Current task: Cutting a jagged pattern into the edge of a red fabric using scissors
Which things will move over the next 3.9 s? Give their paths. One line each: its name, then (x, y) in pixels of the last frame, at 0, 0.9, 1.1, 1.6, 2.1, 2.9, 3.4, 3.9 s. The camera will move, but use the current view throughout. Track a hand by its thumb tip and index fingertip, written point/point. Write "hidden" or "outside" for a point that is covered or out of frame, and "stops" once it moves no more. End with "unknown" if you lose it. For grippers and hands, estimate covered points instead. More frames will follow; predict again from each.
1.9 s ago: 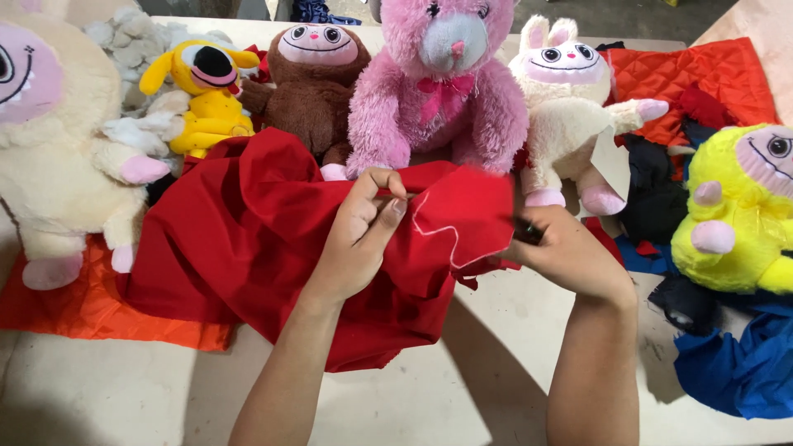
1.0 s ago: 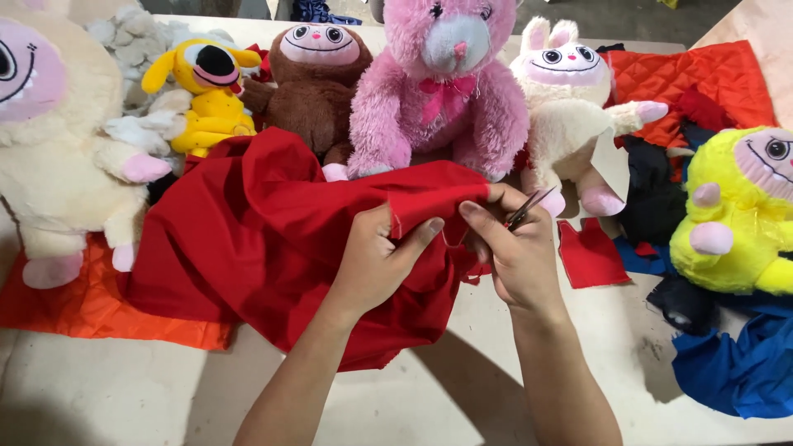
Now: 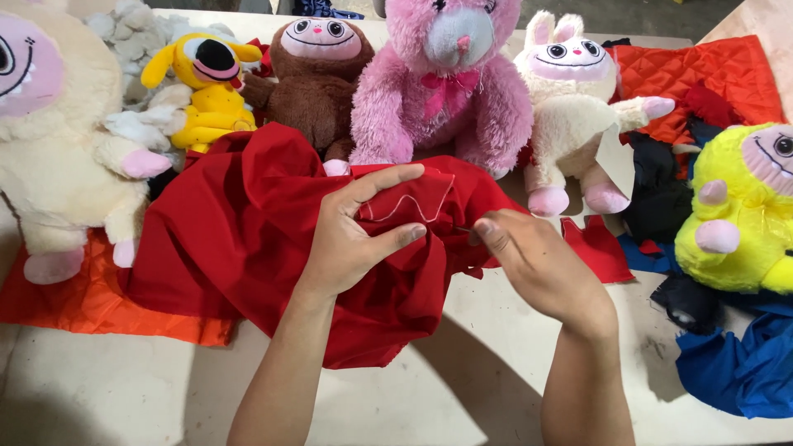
small black thread snips: (475, 234) (437, 225) (439, 225) (441, 223) stops
left hand: (428, 231)/(419, 168) (430, 234)/(415, 161) (430, 236)/(416, 162) (428, 230)/(408, 155) (443, 236)/(419, 159) (440, 229)/(409, 150) stops
right hand: (484, 216)/(483, 253) (449, 219)/(434, 252) (447, 221)/(436, 257) (453, 216)/(438, 252) (457, 217)/(431, 241) (452, 221)/(420, 227) (453, 224)/(425, 233) (445, 214)/(412, 219)

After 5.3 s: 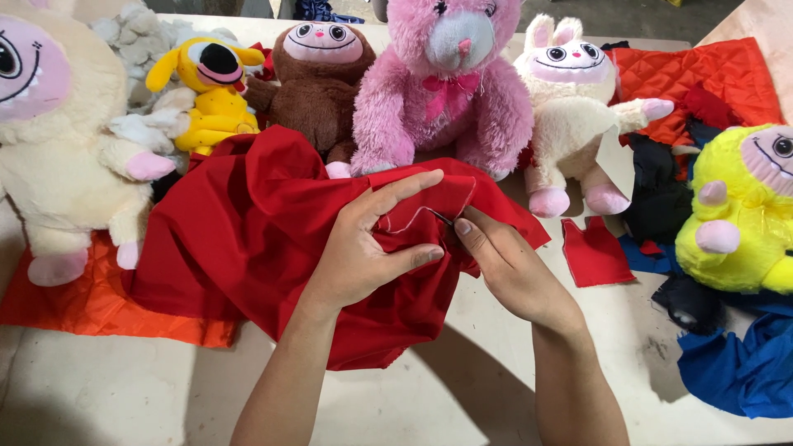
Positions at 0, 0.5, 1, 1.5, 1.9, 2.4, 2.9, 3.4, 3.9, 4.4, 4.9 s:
large red fabric with chalk marks: (317, 239) (319, 239) (320, 239) (316, 239) (331, 239) (350, 242) (355, 259) (373, 252) (363, 248) (361, 244) (358, 230)
small black thread snips: (452, 224) (452, 226) (457, 230) (479, 215) (517, 198) (432, 259) (592, 235) (515, 207) (536, 199) (505, 223) (509, 200)
left hand: (449, 256)/(438, 176) (452, 264)/(449, 183) (452, 273)/(452, 194) (424, 227)/(428, 167) (453, 235)/(435, 150) (367, 172)/(370, 183) (421, 214)/(424, 212) (387, 178)/(392, 166) (452, 213)/(455, 189) (468, 243)/(456, 236) (322, 183)/(334, 190)
right hand: (455, 217)/(428, 226) (461, 225)/(432, 225) (471, 229)/(445, 236) (490, 211)/(469, 225) (481, 206)/(490, 204) (411, 285)/(416, 258) (533, 280)/(525, 247) (481, 205)/(500, 202) (499, 179)/(506, 203) (469, 226)/(469, 250) (484, 207)/(516, 192)

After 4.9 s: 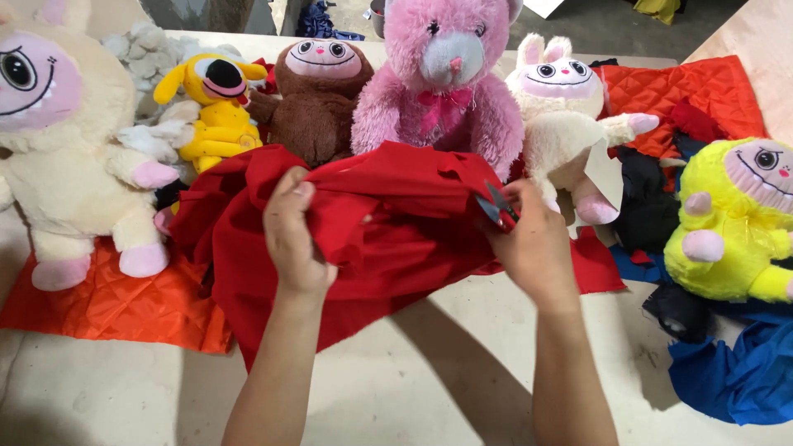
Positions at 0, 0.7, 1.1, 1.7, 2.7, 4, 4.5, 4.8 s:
large red fabric with chalk marks: (353, 235) (379, 238) (374, 229) stops
small black thread snips: (498, 208) (562, 182) (468, 234) (479, 221) (508, 212) (484, 230) (472, 226) (464, 221)
left hand: (319, 191)/(330, 197) (374, 240)/(381, 220) (425, 232)/(411, 268) (441, 271)/(413, 243) (440, 256)/(460, 247) (440, 220)/(448, 193) (446, 222)/(455, 193) (448, 224)/(455, 187)
right hand: (475, 215)/(505, 200) (553, 192)/(565, 167) (435, 245)/(449, 166) (440, 228)/(441, 216) (457, 221)/(472, 200) (484, 220)/(465, 215) (485, 209)/(474, 255) (474, 210)/(469, 257)

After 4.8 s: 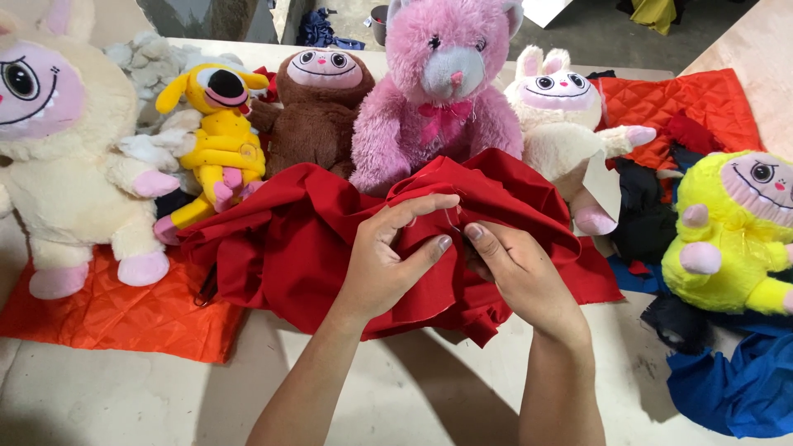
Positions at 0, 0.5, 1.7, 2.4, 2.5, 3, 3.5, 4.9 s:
small black thread snips: (465, 234) (462, 232) (460, 223) (460, 219) (461, 217) (460, 220) (465, 218) (465, 256)
left hand: (449, 238)/(456, 202) (448, 238)/(450, 197) (450, 237)/(446, 190) (454, 239)/(449, 181) (454, 236)/(442, 173) (457, 246)/(450, 175) (460, 251)/(453, 176) (425, 234)/(438, 207)
right hand: (474, 224)/(469, 271) (474, 223)/(468, 271) (478, 216)/(465, 266) (472, 201)/(457, 255) (467, 198)/(450, 256) (472, 208)/(462, 260) (476, 202)/(446, 247) (483, 237)/(480, 284)

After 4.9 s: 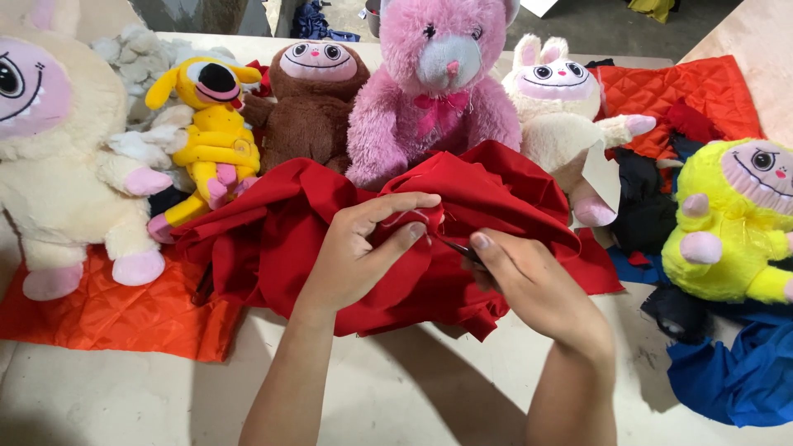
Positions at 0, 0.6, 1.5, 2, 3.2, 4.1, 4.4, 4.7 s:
small black thread snips: (462, 250) (461, 247) (466, 226) (458, 210) (460, 219) (456, 248) stops
left hand: (421, 229)/(434, 200) (444, 249)/(466, 208) (452, 223)/(459, 183) (449, 229)/(439, 177) (449, 248)/(443, 188) (438, 272)/(456, 221) (437, 274)/(454, 218) (443, 278)/(463, 224)
right hand: (481, 230)/(478, 278) (479, 244)/(488, 288) (490, 220)/(466, 268) (471, 205)/(435, 221) (472, 211)/(468, 256) (471, 238)/(479, 278) stops

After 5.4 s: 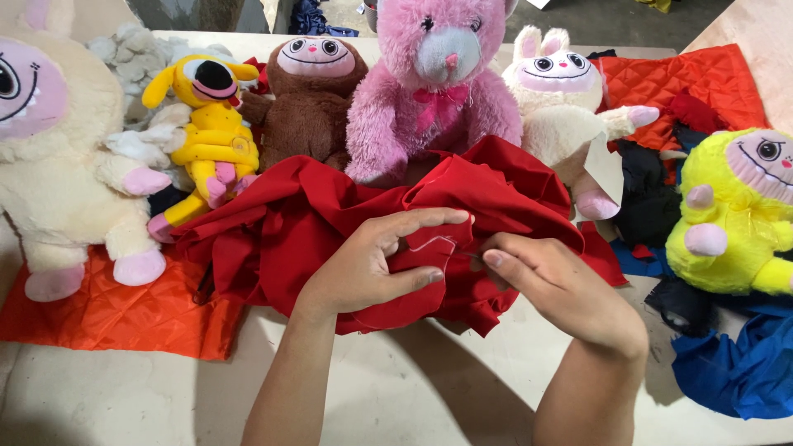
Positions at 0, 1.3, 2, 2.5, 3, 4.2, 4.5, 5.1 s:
small black thread snips: (477, 258) (490, 224) (487, 266) (456, 262) (448, 267) (441, 260) (424, 261) (425, 261)
left hand: (443, 274)/(463, 216) (429, 255)/(429, 180) (419, 262)/(436, 244) (423, 276)/(437, 262) (424, 280)/(434, 257) (427, 277)/(441, 236) (427, 279)/(445, 236) (423, 283)/(445, 236)
right hand: (492, 247)/(488, 281) (457, 227)/(455, 245) (503, 255)/(481, 256) (479, 258)/(454, 254) (465, 263)/(455, 261) (448, 254)/(464, 281) (435, 256)/(461, 283) (438, 255)/(470, 284)

